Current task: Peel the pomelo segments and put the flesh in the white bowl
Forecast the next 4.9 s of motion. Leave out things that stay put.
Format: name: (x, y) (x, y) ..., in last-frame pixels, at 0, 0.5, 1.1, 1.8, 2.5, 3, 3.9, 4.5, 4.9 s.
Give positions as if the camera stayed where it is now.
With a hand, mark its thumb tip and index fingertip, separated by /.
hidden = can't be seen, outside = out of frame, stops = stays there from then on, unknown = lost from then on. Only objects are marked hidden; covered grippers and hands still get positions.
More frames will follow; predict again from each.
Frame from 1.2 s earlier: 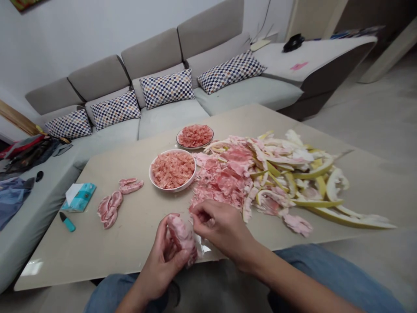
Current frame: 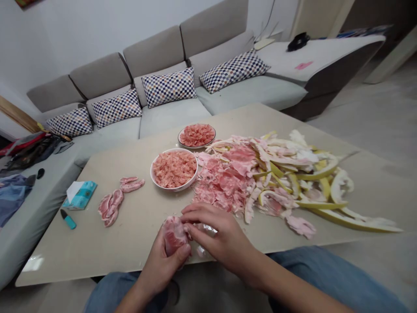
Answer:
pink pomelo segment: (175, 237) (184, 243) (174, 235) (172, 228) (175, 229) (175, 226) (171, 228) (175, 242) (179, 240)
left hand: (188, 242)/(184, 222) (197, 254)/(194, 228) (183, 240)/(177, 211) (175, 227)/(171, 208) (181, 233)/(173, 210) (180, 232)/(176, 211) (175, 228)/(171, 207) (182, 242)/(185, 222) (182, 243)/(185, 220)
right hand: (190, 223)/(179, 222) (192, 223)/(185, 228) (200, 211)/(192, 209) (185, 226)/(178, 225) (187, 221)/(183, 222) (184, 219)/(188, 224) (197, 210)/(198, 216) (191, 228)/(190, 232) (198, 216)/(192, 217)

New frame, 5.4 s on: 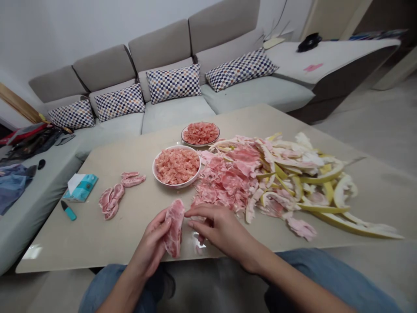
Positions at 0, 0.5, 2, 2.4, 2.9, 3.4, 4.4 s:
pink pomelo segment: (175, 228) (174, 223) (172, 231) (177, 231) (182, 231) (183, 234) (165, 233)
right hand: (189, 222)/(180, 218) (184, 228)/(179, 236) (179, 228)/(177, 222) (186, 225)/(182, 229) (189, 227)/(189, 235) (192, 219)/(196, 227) (213, 189)/(222, 208)

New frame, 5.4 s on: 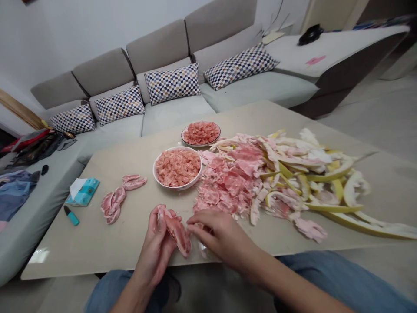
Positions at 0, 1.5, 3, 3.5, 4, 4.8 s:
pink pomelo segment: (176, 230) (171, 232) (181, 240) (177, 236) (157, 228) (165, 226)
left hand: (163, 215)/(165, 209) (175, 229)/(162, 203) (180, 236)/(173, 208) (176, 237)/(168, 215) (150, 225)/(144, 207) (169, 230)/(154, 208)
right hand: (190, 225)/(187, 229) (185, 229)/(184, 221) (187, 234)/(194, 240) (189, 222)/(190, 233) (219, 195)/(209, 196) (195, 220)/(192, 220)

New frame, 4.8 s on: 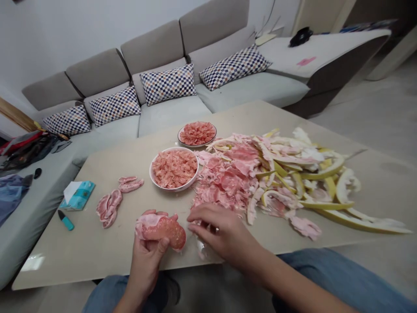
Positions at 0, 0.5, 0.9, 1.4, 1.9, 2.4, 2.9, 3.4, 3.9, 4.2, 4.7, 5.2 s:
pink pomelo segment: (162, 230) (164, 231) (155, 223) (172, 231) (178, 241) (183, 246) (176, 253) (181, 260) (179, 259) (179, 257) (181, 253) (195, 267)
left hand: (166, 233)/(151, 211) (172, 235)/(156, 213) (158, 223)/(147, 211) (169, 229)/(163, 220) (179, 237)/(170, 215) (185, 242)/(177, 217) (178, 232)/(174, 218) (183, 237)/(180, 224) (188, 248)/(181, 227) (186, 247)/(181, 233) (190, 250)/(185, 231) (204, 276)/(204, 257)
right hand: (192, 222)/(190, 222) (201, 214)/(192, 212) (188, 234)/(185, 239) (189, 219)/(185, 223) (190, 223)/(185, 229) (196, 230)/(199, 239) (189, 229)/(183, 229) (194, 227)/(192, 231) (197, 221)/(189, 219) (188, 236)/(184, 234) (194, 230)/(190, 236) (199, 209)/(196, 217)

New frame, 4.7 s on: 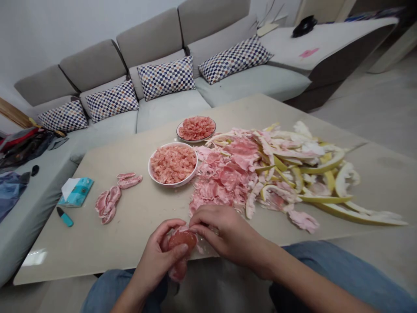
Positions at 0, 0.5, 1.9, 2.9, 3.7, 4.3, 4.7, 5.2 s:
pink pomelo segment: (180, 248) (194, 261) (176, 237) (174, 256) (175, 252) (173, 245) (176, 251) (174, 251)
left hand: (189, 245)/(184, 226) (203, 270)/(203, 251) (177, 230)/(170, 213) (172, 235)/(177, 221) (168, 229)/(172, 219) (167, 225)/(171, 216) (171, 229)/(176, 220) (171, 227)/(175, 219)
right hand: (193, 225)/(189, 231) (198, 204)/(195, 213) (187, 221)/(181, 225) (185, 232)/(184, 234) (185, 231)/(183, 232) (179, 235)/(172, 210) (185, 228)/(179, 226) (181, 228)/(176, 224)

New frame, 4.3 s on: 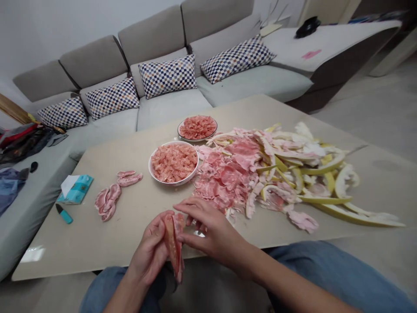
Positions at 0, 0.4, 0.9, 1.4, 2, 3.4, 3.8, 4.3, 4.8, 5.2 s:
pink pomelo segment: (174, 243) (176, 249) (175, 249) (175, 249) (174, 250) (165, 243) (162, 242) (164, 239) (164, 239) (169, 241)
left hand: (168, 223)/(172, 214) (172, 227)/(177, 218) (172, 225)/(176, 217) (171, 226)/(175, 219) (170, 227)/(174, 219) (162, 218)/(165, 214) (158, 215)/(164, 213) (159, 214)/(164, 213) (161, 214)/(165, 212) (167, 217)/(169, 211)
right hand: (180, 233)/(173, 209) (186, 226)/(180, 224) (182, 226)/(177, 222) (185, 215)/(185, 222) (184, 223)/(184, 224) (163, 157)/(168, 166) (173, 137)/(166, 149) (164, 127)/(156, 141) (199, 162)/(194, 156) (211, 206)/(202, 188)

